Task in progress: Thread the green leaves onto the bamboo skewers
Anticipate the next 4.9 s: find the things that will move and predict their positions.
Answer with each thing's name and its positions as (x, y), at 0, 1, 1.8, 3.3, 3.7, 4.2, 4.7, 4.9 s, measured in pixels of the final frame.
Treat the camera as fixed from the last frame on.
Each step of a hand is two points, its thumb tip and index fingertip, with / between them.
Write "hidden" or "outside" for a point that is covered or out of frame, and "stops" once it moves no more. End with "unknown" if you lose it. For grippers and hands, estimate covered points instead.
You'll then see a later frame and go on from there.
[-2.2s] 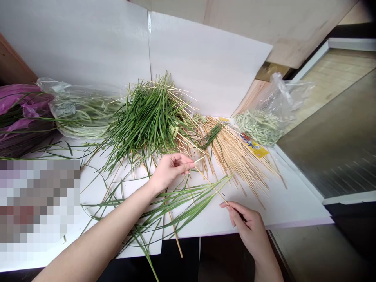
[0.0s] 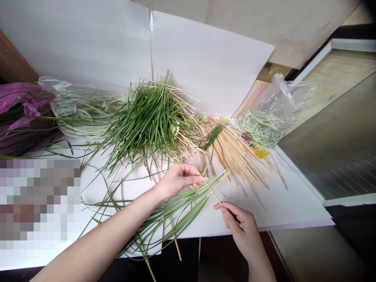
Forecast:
single long green leaf: hidden (164, 190) (171, 186) (172, 188) stops
left hand: (208, 180)/(202, 182) (190, 177)/(188, 178) (203, 173)/(200, 168) (202, 166)/(196, 174) stops
right hand: (222, 207)/(215, 211) (232, 209)/(225, 215) stops

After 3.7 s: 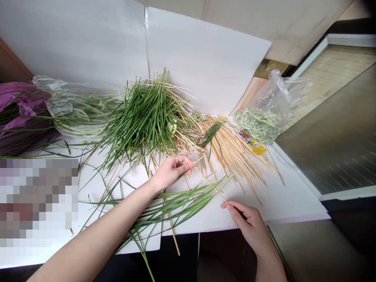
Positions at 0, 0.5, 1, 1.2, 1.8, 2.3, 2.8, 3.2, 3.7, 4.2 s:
bamboo skewer threaded with green leaves: (212, 186) (212, 186) (212, 187) (213, 187) (213, 186) (213, 186) (213, 187) (212, 185) (213, 183) (220, 171)
single long green leaf: (169, 184) (168, 185) (168, 186) (169, 186) (170, 185) (169, 184) (169, 187) (177, 189) (177, 189) hidden
left hand: (198, 163)/(193, 172) (199, 165)/(194, 172) (198, 166)/(193, 173) (199, 166)/(193, 173) (199, 167)/(197, 170) (199, 170)/(196, 169) (201, 171)/(198, 171) (204, 176)/(202, 178) (202, 170)/(200, 170) (207, 136)/(201, 139)
right hand: (229, 205)/(222, 209) (228, 206)/(221, 209) (229, 206)/(221, 209) (228, 206)/(221, 209) (229, 205)/(222, 209) (229, 205)/(222, 209) (228, 205)/(222, 210) (227, 204)/(219, 208) (228, 202)/(219, 203) (242, 205)/(237, 195)

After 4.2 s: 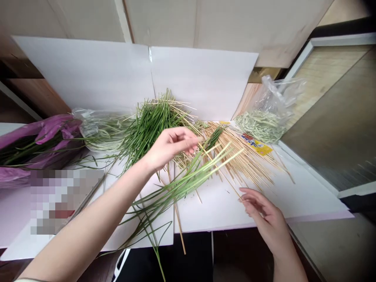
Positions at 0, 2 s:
left hand: (202, 141)/(199, 144) (145, 178)/(145, 178)
right hand: (246, 200)/(241, 193) (233, 157)/(236, 155)

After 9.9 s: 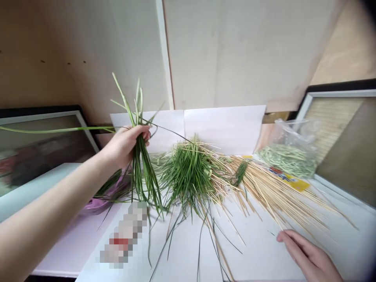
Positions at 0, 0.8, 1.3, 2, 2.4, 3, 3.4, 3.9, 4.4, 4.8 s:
thin bamboo skewer: (269, 210) (281, 213) (274, 209) (267, 209) (266, 209) (264, 211) (253, 213) (238, 218) stops
bunch of long green leaves: (140, 153) (197, 227) (203, 228) (202, 223) stops
single long green leaf: hidden hidden hidden hidden hidden (207, 210) (205, 214) (204, 218) stops
left hand: (151, 129)/(143, 136) (221, 216)/(216, 217) (224, 212)/(218, 210) (214, 190)/(216, 180) (220, 186)/(220, 178) (220, 189)/(221, 190) (215, 190)/(215, 192) (212, 189)/(214, 191) (213, 191)/(215, 193) (214, 192)/(216, 194)
right hand: (282, 240)/(280, 243) (292, 232)/(287, 242) (284, 230)/(281, 241) (279, 229)/(278, 242) (277, 229)/(277, 242) (282, 233)/(279, 243) (275, 236)/(271, 246) (266, 241)/(266, 254) (264, 239)/(262, 250) (265, 240)/(264, 253)

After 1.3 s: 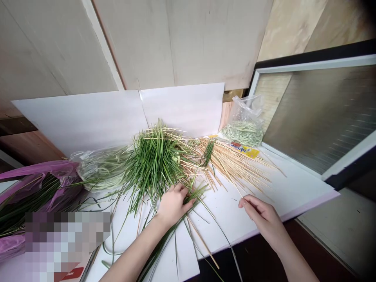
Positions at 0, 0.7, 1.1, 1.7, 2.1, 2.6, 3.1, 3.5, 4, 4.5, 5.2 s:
thin bamboo skewer: (234, 184) (229, 185) (228, 186) (227, 188) (218, 192) (206, 200) (206, 200) (206, 201) (205, 200) (205, 197) (203, 198)
single long green leaf: hidden hidden hidden (175, 204) (173, 209) (172, 214) (173, 215) (173, 216) (173, 216) (169, 214) (173, 214)
left hand: (193, 199)/(188, 198) (180, 180)/(182, 169) (185, 175)/(184, 167) (186, 178)/(188, 178) (181, 181)/(182, 182) (177, 180)/(180, 181) (179, 182)/(182, 183) (180, 182)/(183, 184) (182, 183)/(184, 186) (180, 181)/(181, 183) (181, 182)/(180, 186)
right hand: (243, 201)/(241, 210) (239, 201)/(239, 212) (237, 201)/(238, 212) (241, 204)/(239, 213) (236, 208)/(234, 218) (230, 215)/(230, 226) (228, 214)/(227, 224) (229, 215)/(229, 226) (229, 215)/(227, 225) (228, 213)/(227, 222) (226, 214)/(223, 224)

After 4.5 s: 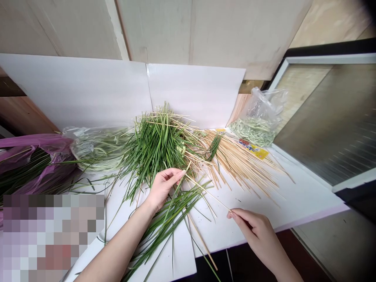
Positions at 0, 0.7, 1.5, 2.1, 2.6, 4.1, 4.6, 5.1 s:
thin bamboo skewer: (209, 193) (207, 194) (207, 198) (207, 197) (200, 194) (353, 175) (230, 203) (223, 203)
single long green leaf: (169, 208) (173, 209) (176, 213) (176, 213) (181, 221) (276, 260) (230, 245) (227, 243)
left hand: (184, 174)/(184, 176) (185, 175)/(183, 179) (190, 181)/(187, 186) (189, 179)/(187, 179) (203, 195)/(200, 195) (196, 198)/(195, 194) (194, 196)/(193, 194) (193, 196)/(191, 198)
right hand: (233, 215)/(229, 223) (231, 215)/(226, 225) (227, 216)/(223, 227) (228, 215)/(225, 225) (221, 216)/(217, 226) (307, 223)/(301, 228) (261, 226)/(264, 241) (253, 223)/(256, 237)

